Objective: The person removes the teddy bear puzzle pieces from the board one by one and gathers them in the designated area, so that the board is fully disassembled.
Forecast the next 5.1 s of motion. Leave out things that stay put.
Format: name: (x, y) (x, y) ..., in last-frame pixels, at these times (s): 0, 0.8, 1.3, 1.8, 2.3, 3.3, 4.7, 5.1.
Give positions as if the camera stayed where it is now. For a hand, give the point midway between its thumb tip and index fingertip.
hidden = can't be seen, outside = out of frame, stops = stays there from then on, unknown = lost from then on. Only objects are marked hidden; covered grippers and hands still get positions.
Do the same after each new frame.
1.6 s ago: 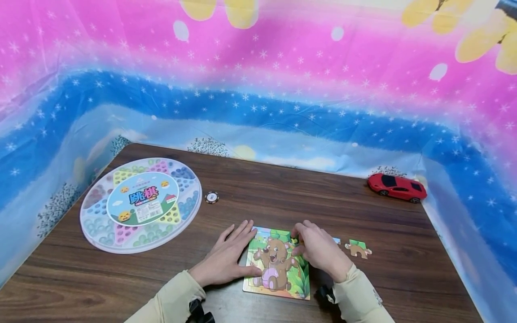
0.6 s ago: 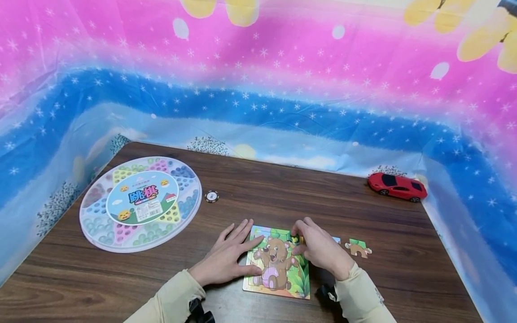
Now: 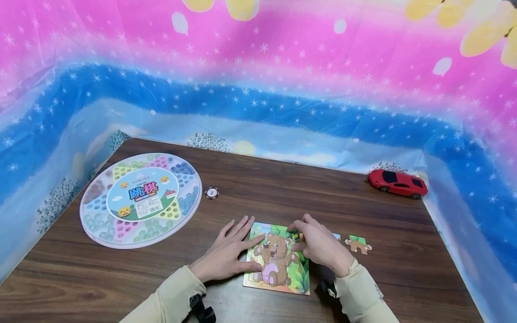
green corner puzzle piece with yellow butterfly: (296, 236) (296, 235) (295, 236) (294, 242) (330, 218) (383, 248) stops
right hand: (284, 235) (285, 235) (283, 236) (284, 242) (319, 219) (373, 241) stops

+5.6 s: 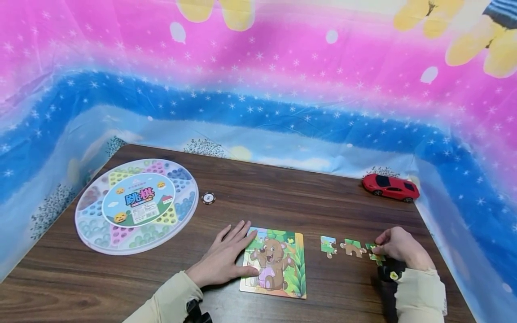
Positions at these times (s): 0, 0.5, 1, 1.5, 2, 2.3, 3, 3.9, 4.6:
right hand: (364, 242) (350, 225) (293, 228) (260, 249) (257, 254) stops

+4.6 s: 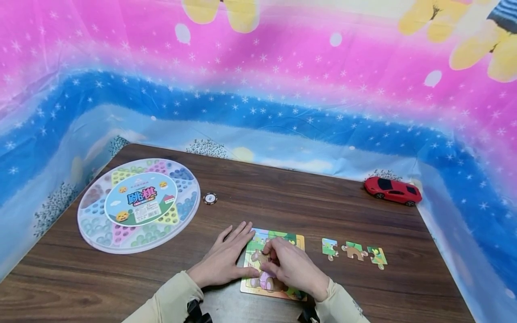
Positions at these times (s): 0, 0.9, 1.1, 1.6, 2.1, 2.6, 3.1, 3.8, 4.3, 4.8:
edge puzzle piece with bear's paw and cheek: (258, 257) (259, 257) (259, 256) (260, 257) (261, 255) (273, 247) (329, 259) (332, 274) stops
right hand: (258, 255) (257, 255) (256, 254) (257, 255) (256, 251) (269, 242) (323, 253) (327, 262) stops

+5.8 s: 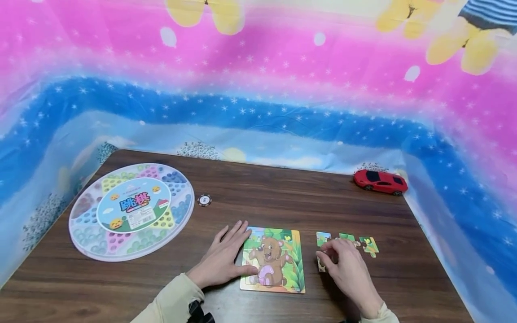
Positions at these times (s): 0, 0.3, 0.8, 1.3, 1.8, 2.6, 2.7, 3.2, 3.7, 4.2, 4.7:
right hand: (310, 249) (287, 249) (267, 247) stops

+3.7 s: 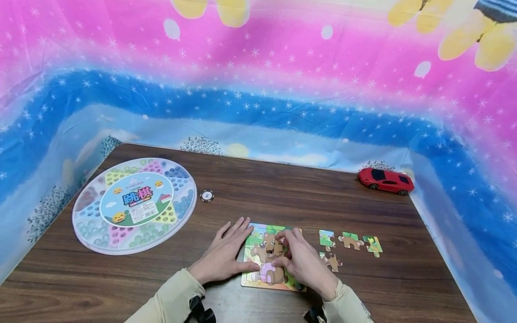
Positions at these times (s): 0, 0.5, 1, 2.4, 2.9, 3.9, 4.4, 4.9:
brown center puzzle piece with bear's mouth: (274, 250) (274, 250) (274, 249) (271, 252) (313, 242) (354, 263) stops
right hand: (268, 245) (268, 245) (268, 246) (261, 247) (302, 234) (344, 251) stops

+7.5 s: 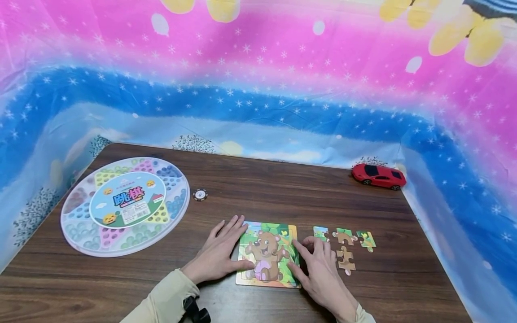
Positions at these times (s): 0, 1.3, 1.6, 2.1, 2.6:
edge puzzle piece with bear's paw and green leaves: (286, 253) (286, 253) (285, 253) (365, 242) (368, 261)
right hand: (283, 248) (283, 253) (283, 250) (361, 230) (365, 250)

